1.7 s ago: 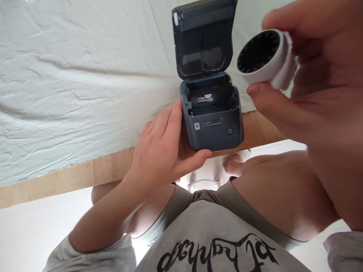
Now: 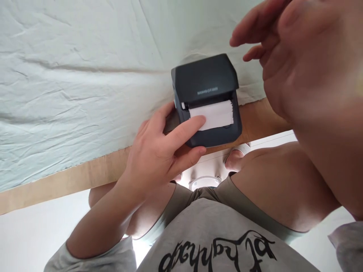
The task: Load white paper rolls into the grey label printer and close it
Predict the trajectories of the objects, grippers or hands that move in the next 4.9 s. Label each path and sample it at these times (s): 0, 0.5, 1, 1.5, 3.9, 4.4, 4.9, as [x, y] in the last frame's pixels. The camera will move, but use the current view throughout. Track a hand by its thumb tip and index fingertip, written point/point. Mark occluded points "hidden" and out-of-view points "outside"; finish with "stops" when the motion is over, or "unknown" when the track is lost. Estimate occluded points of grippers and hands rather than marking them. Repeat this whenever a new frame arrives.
white paper roll with wide black core: [211, 115] [212, 116] [212, 117] [212, 115] hidden hidden [271, 38]
left hand: [200, 145]/[201, 120] [206, 148]/[194, 97] [207, 151]/[195, 100] [206, 148]/[188, 92] [188, 136]/[169, 162] [186, 136]/[167, 163] unknown

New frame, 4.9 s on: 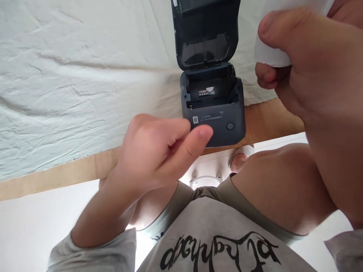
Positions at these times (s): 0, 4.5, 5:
grey label printer: [213, 106] [212, 115] [203, 109]
white paper roll with wide black core: [281, 38] [261, 28] [261, 28]

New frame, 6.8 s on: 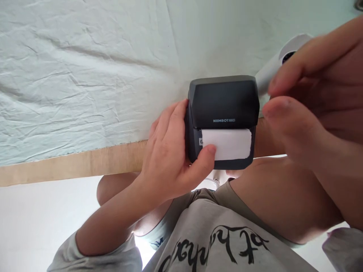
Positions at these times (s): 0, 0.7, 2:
left hand: [211, 147]/[199, 102] [217, 159]/[210, 105] [226, 172]/[199, 102]
right hand: [274, 102]/[255, 86] [226, 116]/[285, 118] [247, 122]/[272, 143]

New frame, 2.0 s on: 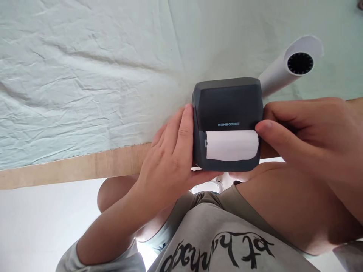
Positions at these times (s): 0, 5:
grey label printer: [227, 125] [228, 117]
white paper roll with wide black core: [287, 68] [297, 68]
right hand: [253, 122]/[279, 144] [269, 72]/[250, 49]

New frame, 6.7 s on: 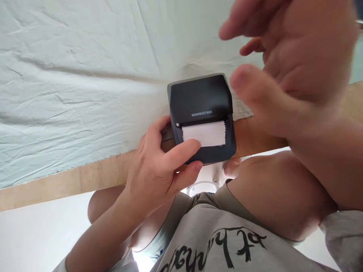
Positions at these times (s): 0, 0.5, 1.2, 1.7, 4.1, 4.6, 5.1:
white paper roll with wide black core: [204, 134] [205, 134] [205, 137] [206, 136] [246, 71] stops
white paper roll with narrow core: [306, 55] [306, 55] [306, 55] [306, 55] [306, 55] [312, 51] [264, 69]
left hand: [194, 158]/[199, 145] [194, 157]/[194, 119] [210, 161]/[177, 107] [206, 161]/[180, 112] [206, 157]/[174, 112] [205, 158]/[177, 112] [205, 157]/[177, 112]
right hand: [250, 51]/[217, 26] [206, 106]/[188, 88] [209, 112]/[192, 80] [206, 109]/[192, 81] unknown

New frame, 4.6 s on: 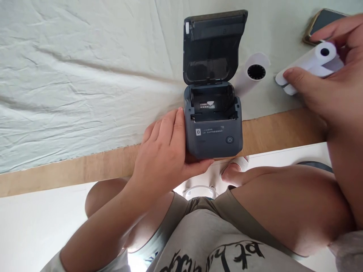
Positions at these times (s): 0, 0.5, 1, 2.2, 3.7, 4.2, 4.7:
white paper roll with narrow core: [307, 66] [268, 77] [217, 91] [219, 92] [217, 125] [220, 137] [226, 135]
left hand: [210, 155]/[187, 109] [210, 154]/[188, 109] [219, 157]/[186, 111] [212, 151]/[193, 109] [211, 150]/[188, 107] [212, 153]/[194, 108] [217, 163]/[213, 116]

